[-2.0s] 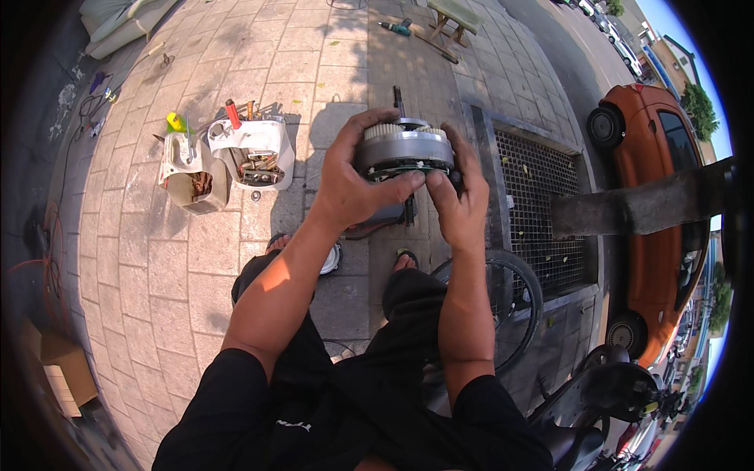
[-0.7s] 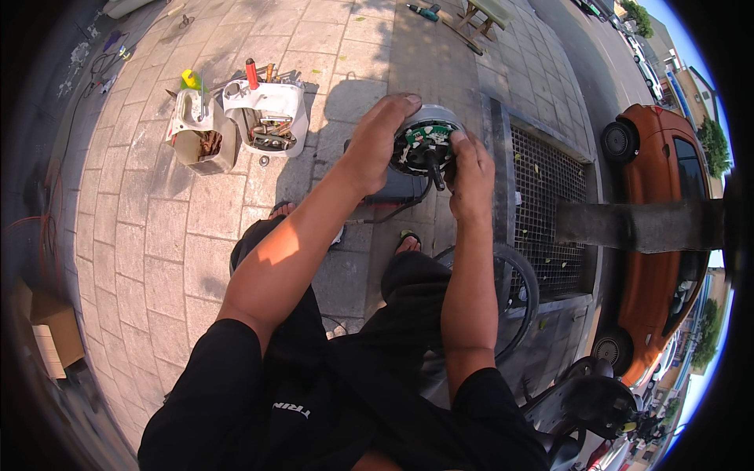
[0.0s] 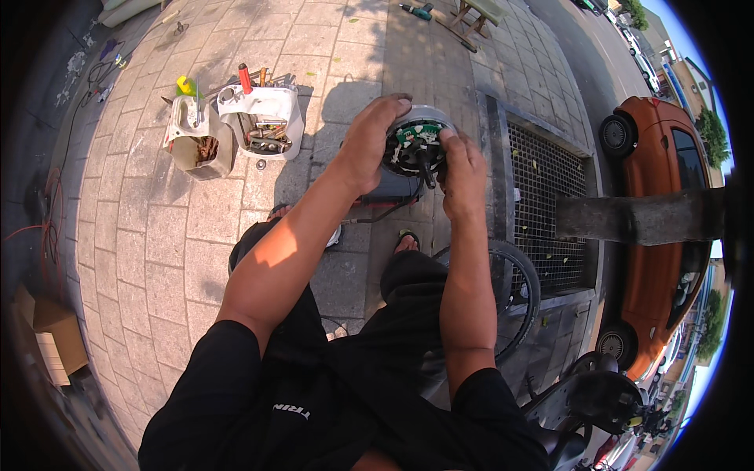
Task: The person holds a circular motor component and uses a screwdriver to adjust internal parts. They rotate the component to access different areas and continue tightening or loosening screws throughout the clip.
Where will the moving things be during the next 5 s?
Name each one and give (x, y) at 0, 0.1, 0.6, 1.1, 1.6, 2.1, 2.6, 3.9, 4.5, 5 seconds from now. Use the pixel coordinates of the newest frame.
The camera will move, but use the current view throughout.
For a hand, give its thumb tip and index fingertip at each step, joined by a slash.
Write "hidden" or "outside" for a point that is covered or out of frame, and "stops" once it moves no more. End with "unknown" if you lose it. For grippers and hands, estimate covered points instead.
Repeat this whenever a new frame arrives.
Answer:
silver hub motor core with axle: (418, 141) (417, 142) (414, 142) (414, 144) (416, 136) (423, 131) (428, 132) (447, 143) (442, 141) (434, 138)
left hand: (395, 101)/(413, 103) (395, 101)/(413, 103) (402, 110)/(414, 106) (399, 109)/(416, 109) (395, 107)/(414, 99) (387, 107)/(416, 98) (420, 151)/(427, 98) (441, 171)/(450, 108) (440, 173)/(443, 109) (438, 167)/(428, 105)
right hand: (446, 132)/(439, 129) (445, 132)/(439, 130) (443, 132)/(434, 134) (444, 133)/(429, 134) (442, 137)/(438, 128) (446, 142)/(448, 121) (464, 150)/(454, 116) (489, 161)/(470, 117) (482, 160)/(470, 117) (462, 159)/(464, 119)

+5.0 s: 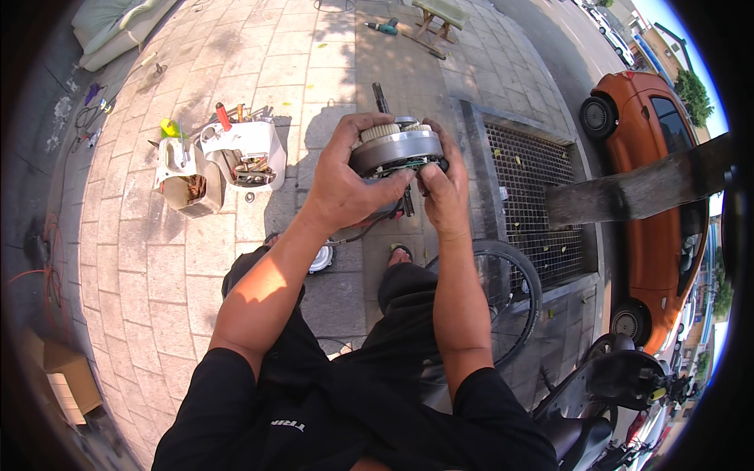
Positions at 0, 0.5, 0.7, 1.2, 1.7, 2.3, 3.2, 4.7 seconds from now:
silver hub motor core with axle: (397, 151) (395, 152) (394, 151) (384, 142) (379, 139) (377, 142) (385, 145) (422, 172)
left hand: (404, 177)/(386, 121) (403, 178)/(385, 119) (403, 178)/(386, 121) (393, 167)/(368, 110) (367, 161)/(353, 103) (363, 163)/(348, 104) (391, 171)/(366, 106) (434, 199)/(415, 136)
right hand: (426, 167)/(427, 128) (415, 169)/(427, 125) (412, 167)/(430, 125) (409, 170)/(423, 123) (410, 174)/(419, 122) (406, 174)/(418, 123) (420, 177)/(426, 125) (448, 152)/(425, 140)

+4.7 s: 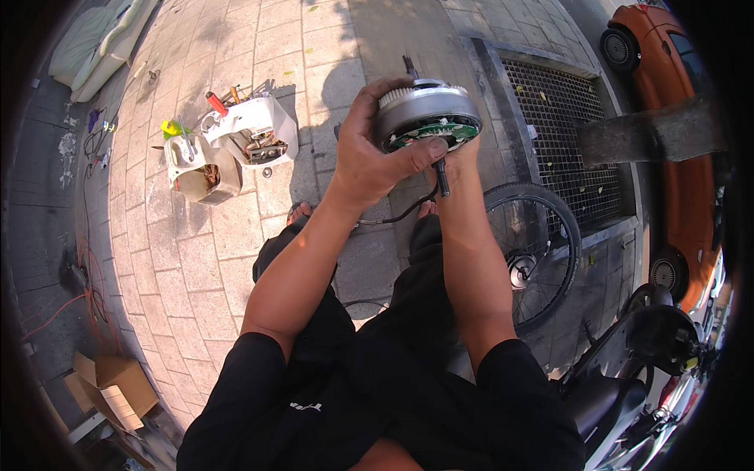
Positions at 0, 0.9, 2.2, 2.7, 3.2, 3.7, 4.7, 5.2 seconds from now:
silver hub motor core with axle: (426, 119) (470, 144) (473, 138) (469, 138) (467, 133) (466, 133) (476, 130) (480, 135)
left hand: (438, 150)/(407, 81) (489, 176)/(480, 113) (496, 172)/(483, 108) (493, 169)/(480, 107) (487, 159)/(473, 104) (488, 167)/(470, 101) (493, 159)/(487, 108) (496, 161)/(495, 115)
right hand: (456, 93)/(427, 83) (491, 99)/(486, 113) (496, 100)/(489, 107) (493, 99)/(486, 109) (493, 99)/(482, 102) (491, 97)/(479, 101) (493, 102)/(473, 103) (493, 103)/(476, 106)

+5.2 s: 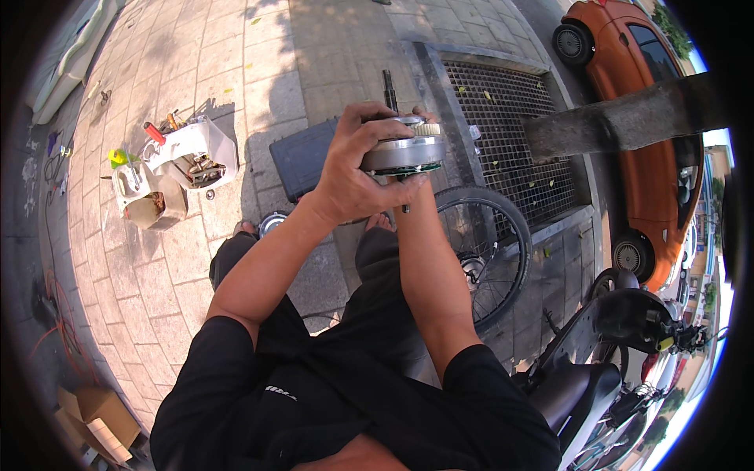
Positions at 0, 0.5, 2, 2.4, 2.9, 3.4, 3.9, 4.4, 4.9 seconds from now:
silver hub motor core with axle: (402, 148) (397, 147) (394, 147) (394, 146) (392, 145) (389, 143) (348, 127) (339, 134) (330, 134)
left hand: (414, 177)/(407, 131) (410, 174)/(402, 126) (410, 175)/(398, 129) (409, 174)/(397, 128) (407, 174)/(394, 125) (404, 168)/(389, 121) (327, 96)/(334, 96) (320, 103)/(334, 108) (309, 102)/(326, 108)
right hand: (422, 112)/(403, 117) (417, 112)/(395, 115) (411, 112)/(393, 117) (410, 111)/(394, 116) (411, 111)/(390, 114) (410, 111)/(392, 112) (383, 104)/(369, 106) (375, 102)/(364, 110) (361, 103)/(350, 109)

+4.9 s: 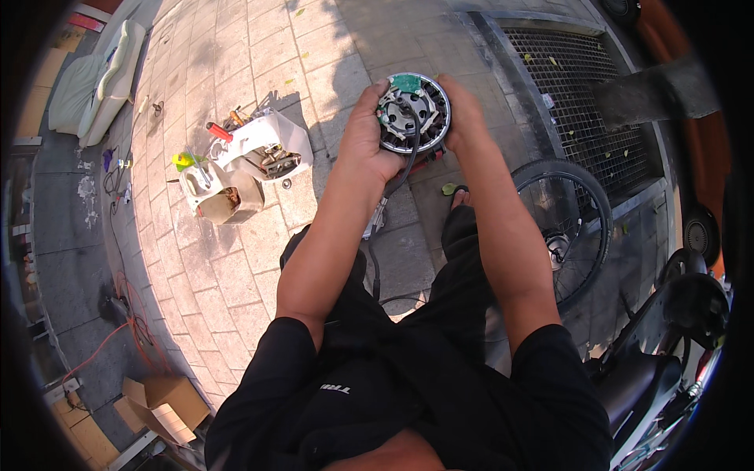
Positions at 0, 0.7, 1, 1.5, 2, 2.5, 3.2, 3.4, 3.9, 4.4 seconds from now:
silver hub motor core with axle: (411, 113) (416, 102) (417, 101) (411, 102) (404, 103) (399, 107) (399, 107) (396, 106) stops
left hand: (386, 81)/(404, 86) (339, 71)/(395, 72) (337, 70)/(397, 71) (334, 70)/(392, 73) (346, 70)/(393, 76) (362, 75)/(394, 80) (362, 78)/(394, 79) (356, 80)/(389, 78) (350, 82)/(379, 79) (343, 86)/(375, 74)
right hand: (437, 78)/(426, 85) (449, 70)/(422, 72) (454, 68)/(428, 70) (450, 68)/(423, 69) (439, 72)/(428, 77) (441, 70)/(432, 77) (441, 61)/(431, 73) (438, 59)/(427, 70) stops

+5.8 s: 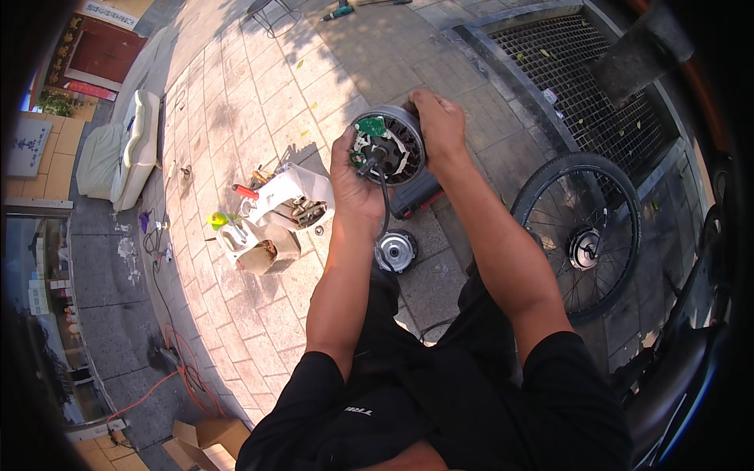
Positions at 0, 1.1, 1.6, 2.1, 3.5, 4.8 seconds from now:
silver hub motor core with axle: (386, 145) (396, 147) (398, 146) (412, 143) (437, 146) (439, 148)
left hand: (344, 131)/(371, 121) (359, 128)/(379, 126) (361, 127)/(377, 125) (406, 150)/(383, 122) (445, 170)/(402, 136) (445, 172)/(405, 137)
right hand: (414, 92)/(406, 104) (419, 96)/(413, 107) (421, 95)/(414, 105) (455, 84)/(439, 95) (473, 79)/(463, 101) (469, 80)/(463, 101)

